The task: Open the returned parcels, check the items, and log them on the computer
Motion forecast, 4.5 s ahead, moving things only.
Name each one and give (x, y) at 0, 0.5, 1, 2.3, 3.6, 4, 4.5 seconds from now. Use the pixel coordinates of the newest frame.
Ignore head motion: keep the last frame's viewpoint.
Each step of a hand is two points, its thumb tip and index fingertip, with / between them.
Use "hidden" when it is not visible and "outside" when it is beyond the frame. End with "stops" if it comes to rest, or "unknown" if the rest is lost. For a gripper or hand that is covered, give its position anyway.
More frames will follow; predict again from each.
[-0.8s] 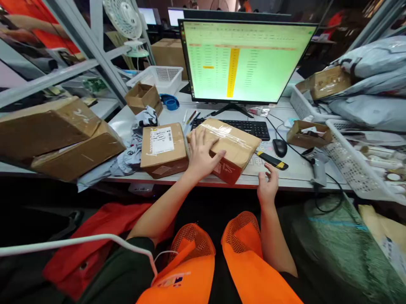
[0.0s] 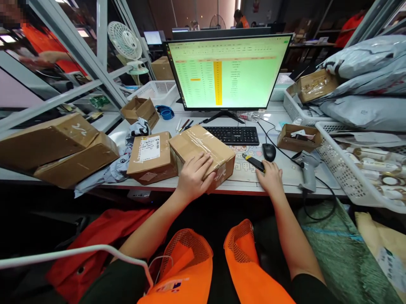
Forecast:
taped brown cardboard box: (203, 155) (200, 157) (199, 151) (195, 163) (219, 162) stops
black and yellow utility knife: (255, 163) (253, 182) (226, 184) (288, 183) (243, 198) (239, 197) (281, 193)
left hand: (213, 172)/(215, 160) (201, 178)/(206, 166) (206, 175)/(211, 164) (191, 185)/(196, 183) (216, 189)/(219, 171) (216, 187)/(221, 173) (202, 147)/(203, 137)
right hand: (259, 169)/(262, 161) (257, 192)/(256, 178) (236, 197)/(230, 185) (282, 196)/(288, 183) (247, 212)/(246, 190) (244, 207)/(242, 188) (282, 202)/(285, 185)

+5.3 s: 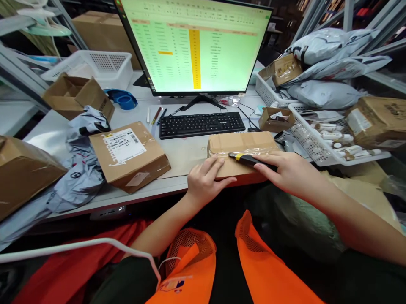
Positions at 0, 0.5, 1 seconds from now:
black and yellow utility knife: (249, 160) (288, 157) hidden
left hand: (235, 179)/(224, 161) (241, 162)/(225, 159) (241, 151)/(249, 142)
right hand: (256, 165)/(249, 155) (292, 160)/(290, 158) (281, 162)/(277, 144)

